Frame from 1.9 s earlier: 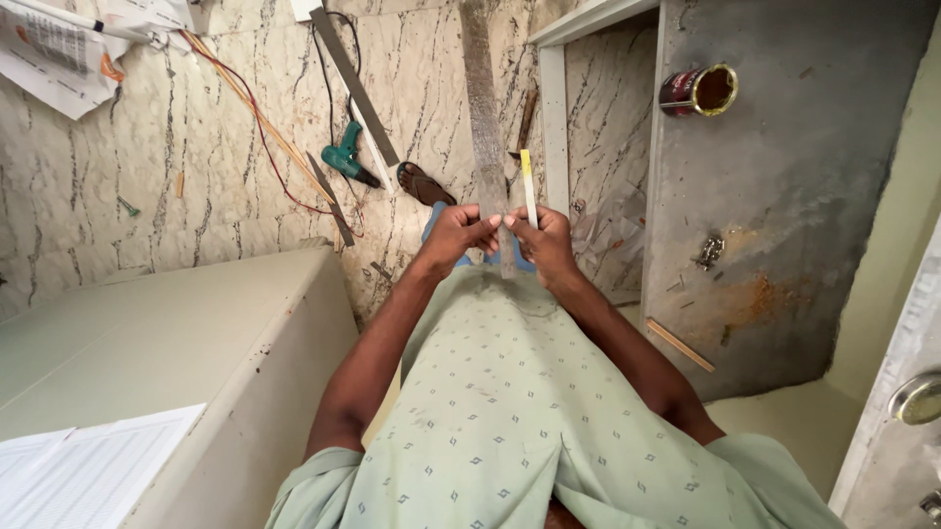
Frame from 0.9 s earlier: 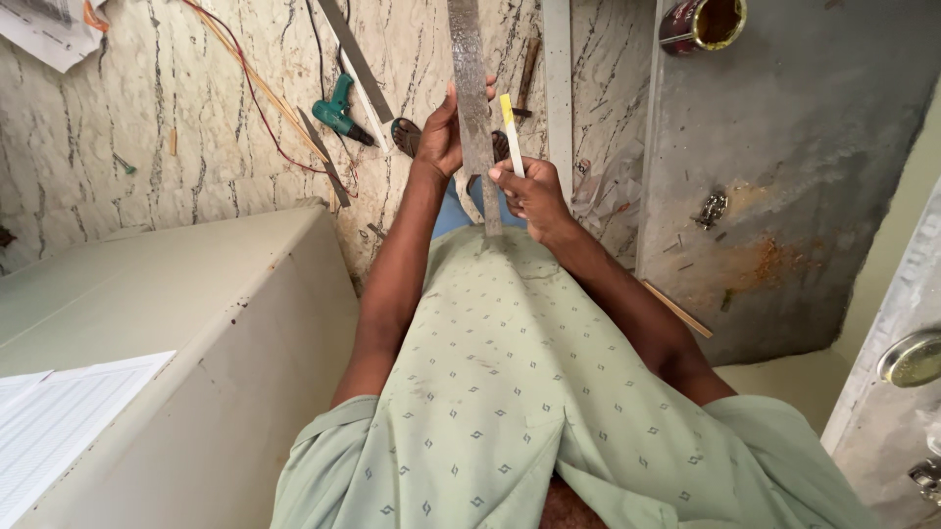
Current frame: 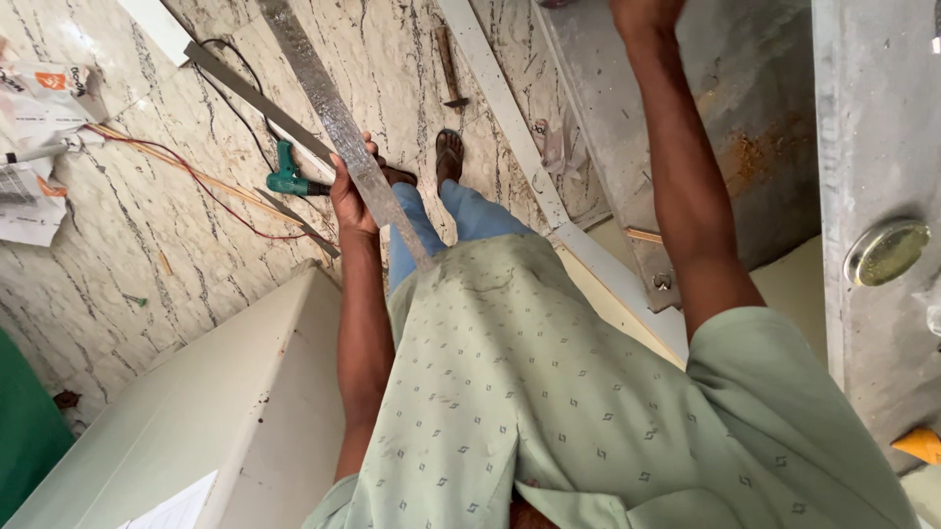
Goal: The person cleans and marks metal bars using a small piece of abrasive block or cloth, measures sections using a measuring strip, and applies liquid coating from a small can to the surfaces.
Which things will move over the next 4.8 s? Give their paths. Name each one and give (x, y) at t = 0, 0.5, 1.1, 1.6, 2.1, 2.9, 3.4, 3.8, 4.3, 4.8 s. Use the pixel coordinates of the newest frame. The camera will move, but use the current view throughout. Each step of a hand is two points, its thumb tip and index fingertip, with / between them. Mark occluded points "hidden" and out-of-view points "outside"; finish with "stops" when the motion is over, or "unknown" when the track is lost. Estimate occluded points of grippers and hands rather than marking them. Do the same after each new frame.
long grey notched strip: (326, 106) (337, 110) (337, 101) (338, 101) (344, 103) (346, 101) (348, 105) (369, 125) (377, 145) (373, 152)
small white spreader stick with yellow tip: hidden hidden hidden (617, 6) (613, 2) (611, 17) (604, 19) outside (429, 147) (429, 187)
left hand: (332, 158)/(366, 137) (342, 157)/(372, 139) (345, 153)/(374, 136) (345, 149)/(374, 132) (350, 147)/(376, 130) (351, 146)/(378, 130) (352, 143)/(378, 127) (354, 139)/(378, 115) (347, 143)/(374, 116) (340, 145)/(369, 117)

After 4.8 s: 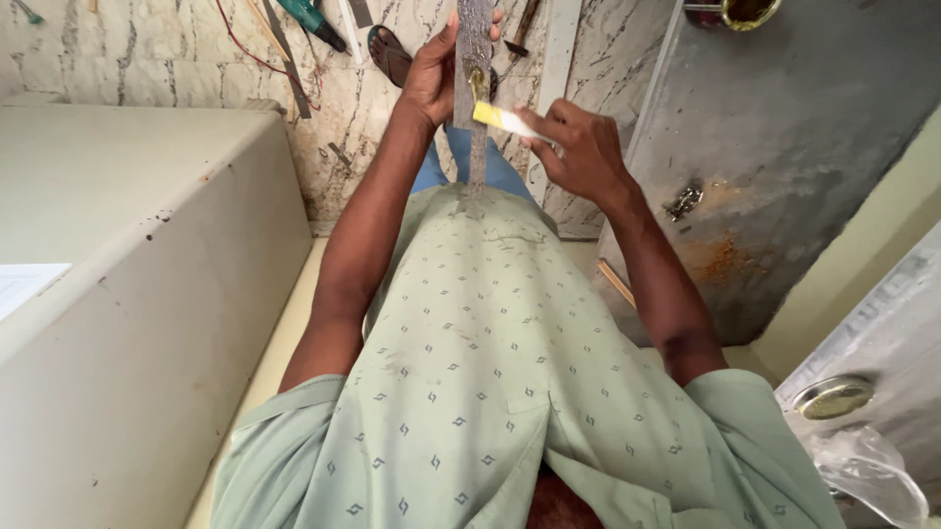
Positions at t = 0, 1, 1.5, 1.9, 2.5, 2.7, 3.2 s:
small white spreader stick with yellow tip: (513, 125) (483, 72) (483, 111) (497, 82) (504, 150) (498, 78) (501, 87)
left hand: (450, 19)/(492, 12) (452, 14)/(493, 7) (452, 9)/(494, 8) (449, 8)/(483, 6) (452, 10)/(479, 7) stops
right hand: (527, 136)/(518, 109) (523, 63)/(485, 56) (524, 94)/(490, 95) (538, 75)/(501, 66) (538, 137)/(506, 139) (537, 90)/(506, 82) (528, 99)/(502, 95)

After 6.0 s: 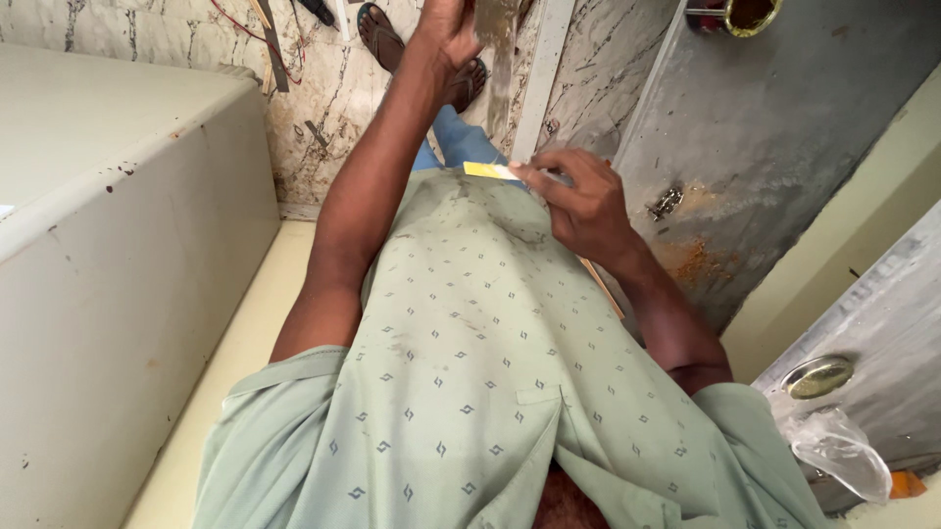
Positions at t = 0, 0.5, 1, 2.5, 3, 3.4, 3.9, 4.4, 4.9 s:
long grey notched strip: hidden hidden (496, 24) (506, 18) (495, 3) outside outside outside outside
small white spreader stick with yellow tip: (500, 172) (512, 50) (529, 14) (525, 93) (521, 99) (531, 168) (722, 58) (722, 61) (713, 62)
right hand: (550, 178)/(514, 166) (549, 74)/(531, 51) (572, 51)/(546, 25) (563, 90)/(538, 81) (571, 103)/(532, 96) (577, 166)/(549, 158) (725, 80)/(733, 61) (743, 47)/(743, 43) (746, 61)/(734, 54)

